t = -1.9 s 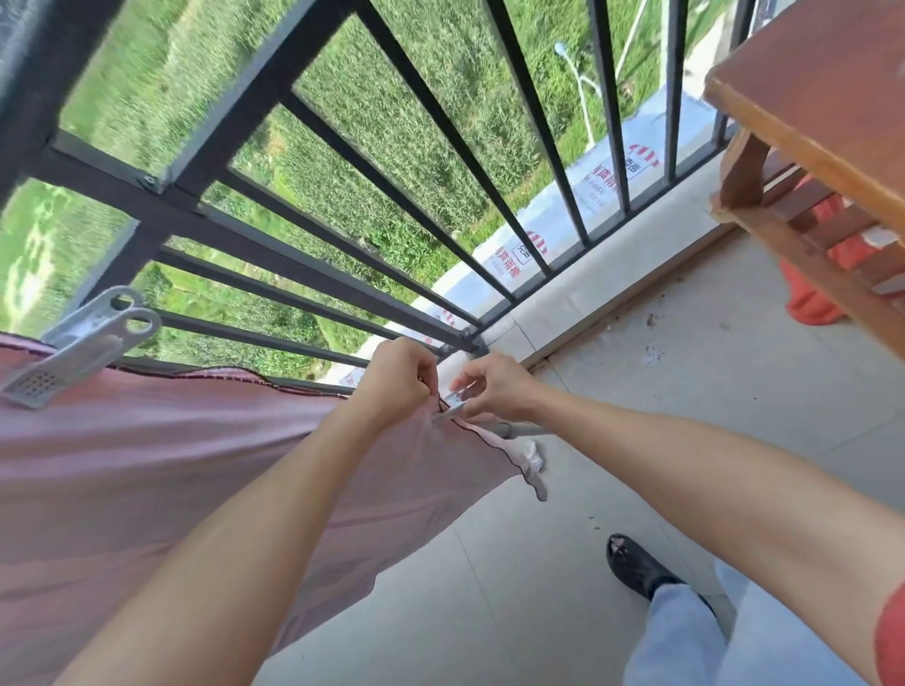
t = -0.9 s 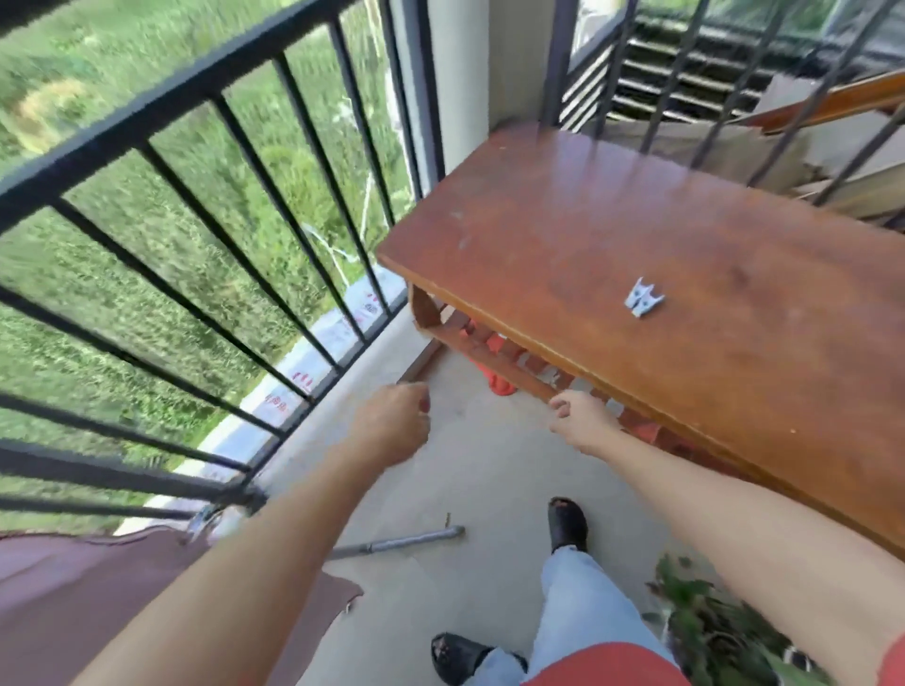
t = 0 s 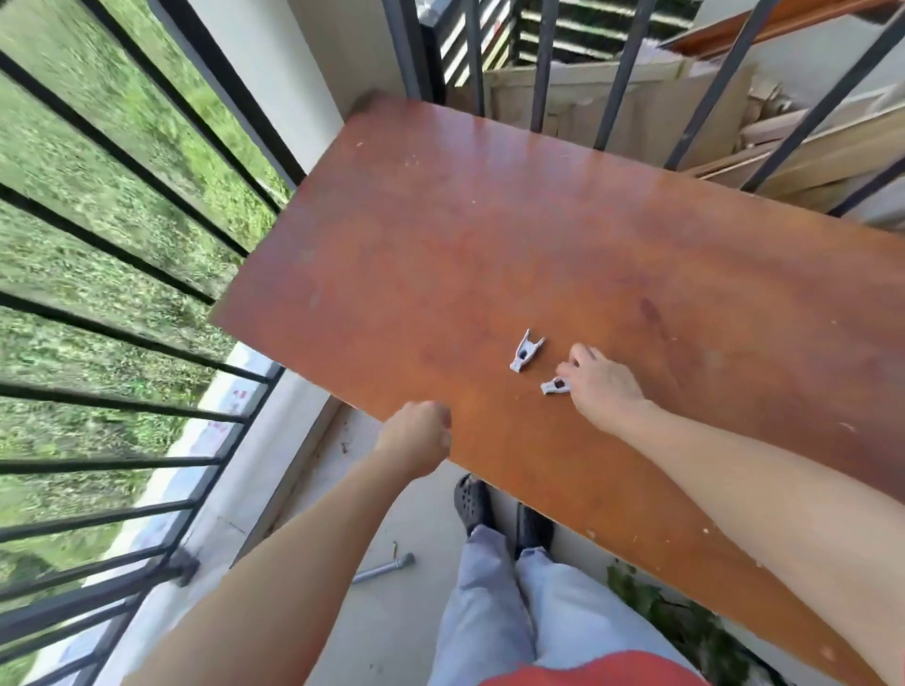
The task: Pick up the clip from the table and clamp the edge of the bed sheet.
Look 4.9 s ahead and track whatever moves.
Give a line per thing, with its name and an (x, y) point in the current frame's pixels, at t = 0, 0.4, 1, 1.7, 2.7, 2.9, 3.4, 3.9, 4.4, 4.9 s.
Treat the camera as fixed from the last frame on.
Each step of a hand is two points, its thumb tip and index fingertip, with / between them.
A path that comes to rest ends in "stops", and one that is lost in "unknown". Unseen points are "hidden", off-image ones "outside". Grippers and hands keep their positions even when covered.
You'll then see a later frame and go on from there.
grey plastic clip: (557, 386) (610, 386) (473, 428) outside outside outside hidden hidden hidden hidden
grey plastic clip: (526, 351) (532, 345) (371, 470) outside outside hidden hidden hidden hidden hidden
left hand: (434, 430)/(446, 428) (537, 354)/(515, 343) (368, 476)/(363, 473) outside outside unknown
right hand: (582, 380)/(567, 376) (618, 403)/(619, 390) (485, 438)/(484, 417) outside outside outside unknown

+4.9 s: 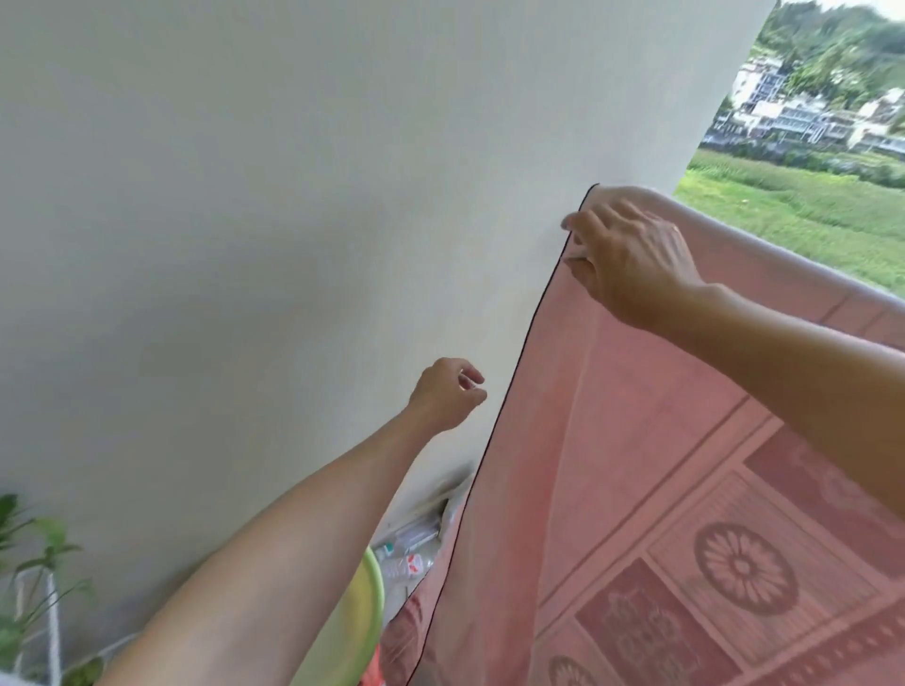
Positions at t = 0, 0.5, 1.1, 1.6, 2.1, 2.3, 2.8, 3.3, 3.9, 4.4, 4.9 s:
grey plastic clip: (574, 250) (580, 193) (626, 156) (641, 156) (573, 276) (565, 270) (547, 254) (530, 241) (527, 278) (532, 299) (539, 294)
grey plastic clip: (464, 380) (530, 312) (540, 324) (552, 298) (532, 317) (518, 310) (520, 324) (514, 320) (514, 324) (505, 322) (478, 370)
pink patterned bed sheet: (665, 467) (581, 356) (570, 326) (586, 319) (580, 340) (568, 340) (560, 355) (570, 355) (556, 364) (549, 362) (567, 358)
left hand: (479, 394)/(481, 387) (552, 328)/(560, 320) (559, 323)/(566, 313) (583, 289)/(584, 287) (557, 327)/(555, 325) (541, 318)/(542, 318) (551, 331)/(546, 324) (545, 326)/(534, 324) (545, 331)/(540, 329) (543, 330)/(535, 326) (493, 350)/(482, 357)
right hand: (571, 254)/(576, 225) (574, 196)/(579, 175) (597, 199)/(605, 179) (606, 187)/(622, 172) (567, 263)/(555, 262) (566, 249)/(559, 268) (562, 269)/(557, 271) (510, 253)/(524, 239) (508, 278)/(525, 277) (515, 291)/(519, 284) (503, 273)/(513, 246)

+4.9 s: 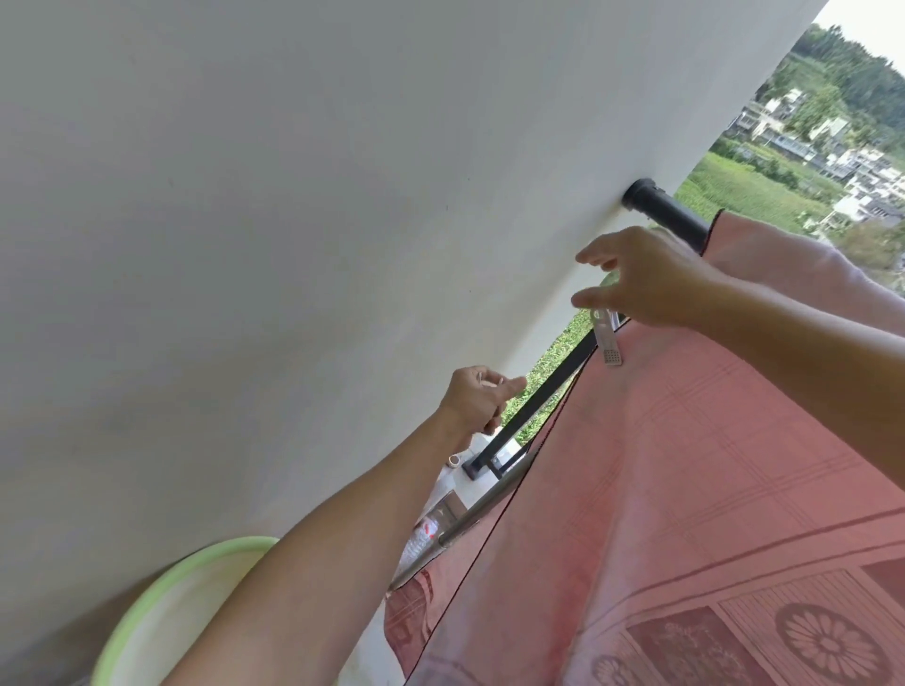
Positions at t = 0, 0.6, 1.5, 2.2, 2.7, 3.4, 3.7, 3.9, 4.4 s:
grey plastic clip: (511, 413) (466, 486) (604, 525) (557, 419) (543, 425) (546, 458) (540, 454) (536, 448) (493, 437)
pink patterned bed sheet: (693, 488) (693, 488) (693, 488) (672, 485) (668, 504) (661, 516) (660, 522) (655, 523) (647, 530)
left hand: (526, 384)/(506, 387) (468, 495)/(482, 488) (540, 441)/(544, 431) (534, 481)/(524, 467) (523, 475)/(521, 478) (512, 447)/(505, 458) (517, 478)/(509, 476) (500, 475)/(496, 471) (499, 463)/(497, 464)
right hand: (572, 302)/(578, 259) (517, 476)/(518, 484) (594, 521)/(604, 512) (537, 425)/(544, 402) (528, 421)/(536, 402) (535, 446)/(540, 428) (527, 445)/(541, 423) (526, 441)/(538, 428) (481, 428)/(491, 419)

